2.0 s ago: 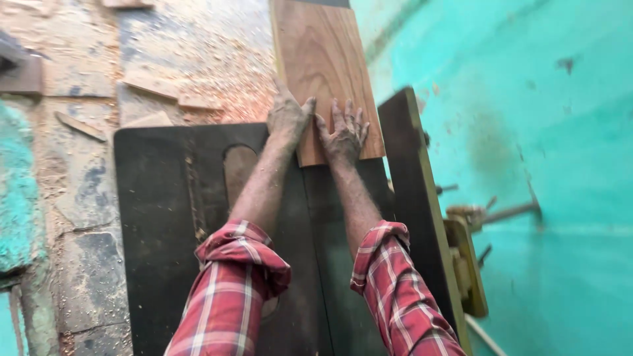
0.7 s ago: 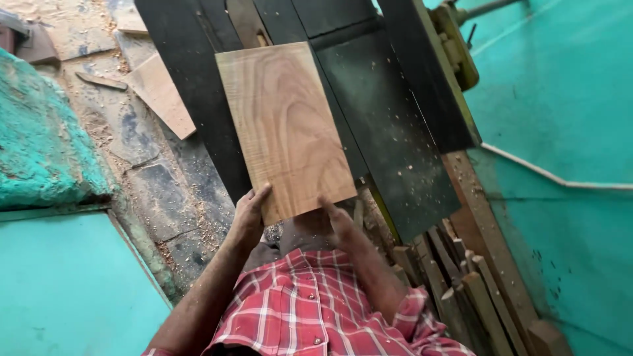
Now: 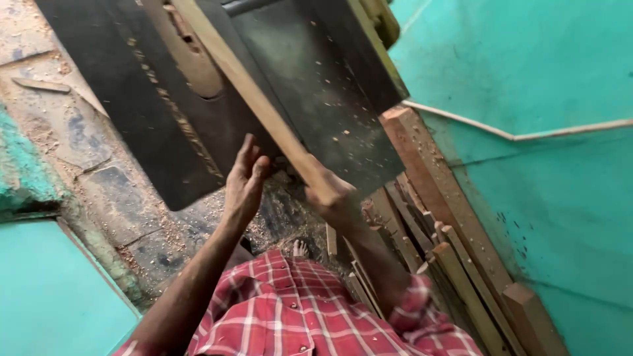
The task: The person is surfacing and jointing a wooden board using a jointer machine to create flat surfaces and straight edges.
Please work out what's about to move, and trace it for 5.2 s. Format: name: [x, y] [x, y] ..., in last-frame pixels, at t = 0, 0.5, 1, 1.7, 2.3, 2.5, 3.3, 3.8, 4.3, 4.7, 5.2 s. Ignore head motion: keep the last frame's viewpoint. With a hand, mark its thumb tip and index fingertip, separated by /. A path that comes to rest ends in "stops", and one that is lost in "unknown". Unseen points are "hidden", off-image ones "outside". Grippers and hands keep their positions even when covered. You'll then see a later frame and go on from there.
rectangular wooden board: [249, 94] [394, 234] [334, 101] [321, 71] [313, 59] [314, 51] [308, 14] outside outside outside outside
left hand: [268, 159]/[253, 137] [389, 241]/[382, 204] [339, 104]/[330, 75] [325, 76]/[316, 42] [320, 68]/[312, 29] [319, 61]/[310, 22] [315, 22]/outside [312, 5]/outside outside outside outside
right hand: [309, 191]/[313, 165] [424, 304]/[424, 281] [377, 175]/[374, 187] [331, 114]/[333, 105] [331, 96]/[335, 88] [325, 94]/[334, 79] [317, 52]/[330, 37] [315, 33]/[327, 20] [307, 39]/[321, 15] [309, 21]/[320, 7] [306, 15]/[319, 0]

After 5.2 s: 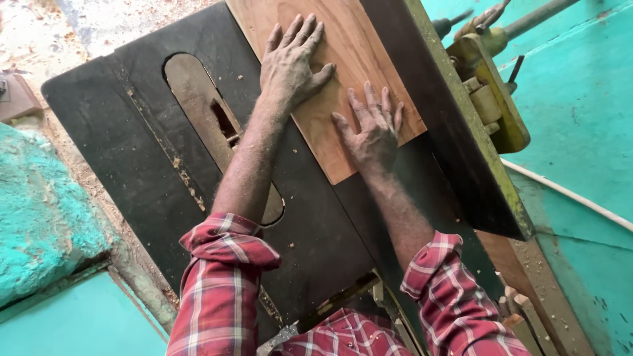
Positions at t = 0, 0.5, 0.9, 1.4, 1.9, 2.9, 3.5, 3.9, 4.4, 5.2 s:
rectangular wooden board: [328, 67] [322, 58] [327, 33] [317, 29] [315, 27] [303, 15] outside [208, 28] [265, 264] [299, 335]
left hand: [331, 67]/[318, 19] [325, 61]/[312, 18] [320, 39]/[310, 1] [313, 32]/outside [311, 20]/outside [301, 11]/outside outside/[199, 7] [197, 54]/[191, 68] [289, 339]/[270, 295] outside
right hand: [332, 117]/[350, 90] [328, 105]/[346, 76] [329, 76]/[343, 46] [318, 67]/[333, 39] [315, 55]/[332, 29] [308, 45]/[324, 14] [233, 15]/outside [248, 154]/[239, 89] [316, 346]/[302, 316] outside

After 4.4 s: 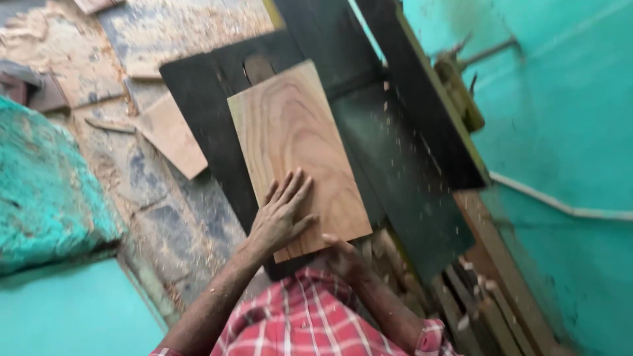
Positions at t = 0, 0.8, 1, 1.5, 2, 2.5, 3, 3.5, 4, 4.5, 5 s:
rectangular wooden board: [297, 158] [308, 240] [307, 237] [339, 254] [318, 277] [241, 282] [279, 290] [392, 270] [420, 231] [401, 178] [390, 153]
left hand: [312, 211]/[303, 172] [272, 318]/[253, 300] [276, 317]/[278, 314] outside/[328, 304] [315, 331]/[316, 310] [250, 327]/[269, 319] [272, 337]/[253, 323] [355, 244]/[342, 239] [425, 246]/[412, 214] [409, 185]/[388, 159] [397, 162]/[380, 136]
right hand: [327, 234]/[312, 223] [369, 304]/[364, 280] [353, 289]/[347, 279] [361, 303]/[345, 293] outside/[385, 330] [322, 347]/[305, 330] [338, 312]/[321, 309] [449, 341]/[461, 306] [432, 289]/[433, 266] [425, 219]/[422, 205] [413, 190]/[410, 181]

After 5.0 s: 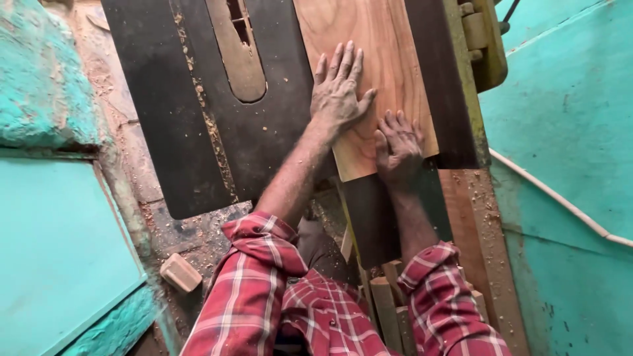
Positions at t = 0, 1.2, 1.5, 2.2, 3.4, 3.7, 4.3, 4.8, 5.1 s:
rectangular wooden board: [364, 74] [384, 40] [383, 30] [387, 7] outside outside outside outside outside
left hand: [374, 92]/[358, 47] [381, 40]/[378, 2] [379, 28]/outside [385, 8]/outside outside outside outside outside outside
right hand: [380, 132]/[382, 120] [367, 87]/[382, 63] [364, 72]/[377, 53] [370, 48]/[386, 24] [375, 13]/outside [374, 1]/outside outside outside outside

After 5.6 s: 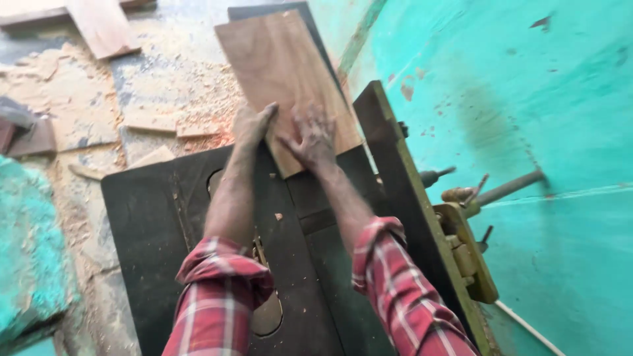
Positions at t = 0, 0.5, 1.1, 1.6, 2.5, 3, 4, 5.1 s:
rectangular wooden board: [289, 91] [189, 161] [170, 343] outside outside outside outside outside
left hand: [274, 105]/[257, 104] [190, 171]/[170, 166] outside/[132, 351] outside outside outside outside outside
right hand: [280, 140]/[295, 108] [190, 290]/[212, 224] outside outside outside outside outside outside

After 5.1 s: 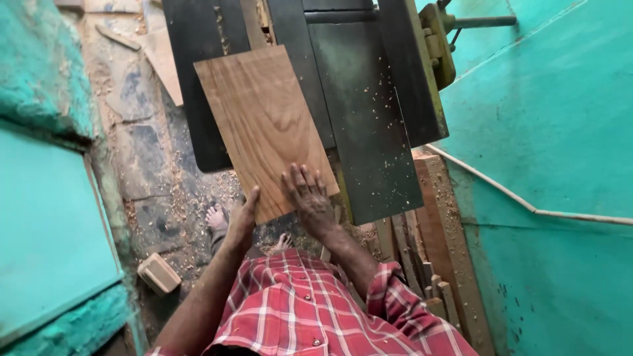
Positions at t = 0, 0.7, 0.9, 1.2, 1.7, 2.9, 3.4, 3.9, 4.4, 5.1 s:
rectangular wooden board: [267, 133] [275, 153] [245, 159] [247, 160] [307, 163] [373, 104] [369, 76] [363, 63] [362, 48] [364, 26]
left hand: [256, 189]/[263, 194] [272, 204]/[275, 194] [267, 205]/[257, 196] [233, 207]/[243, 205] [270, 181]/[264, 158] [379, 115]/[363, 80] [379, 87]/[362, 55] [372, 72]/[359, 40] [368, 56]/[359, 23] [365, 25]/outside
right hand: [304, 200]/[286, 175] [299, 236]/[310, 213] [266, 247]/[276, 213] [277, 239]/[259, 214] [356, 174]/[350, 155] [372, 156]/[380, 139] [371, 117]/[373, 110] [367, 98]/[366, 98] [354, 86]/[363, 77] [347, 53]/[359, 43]

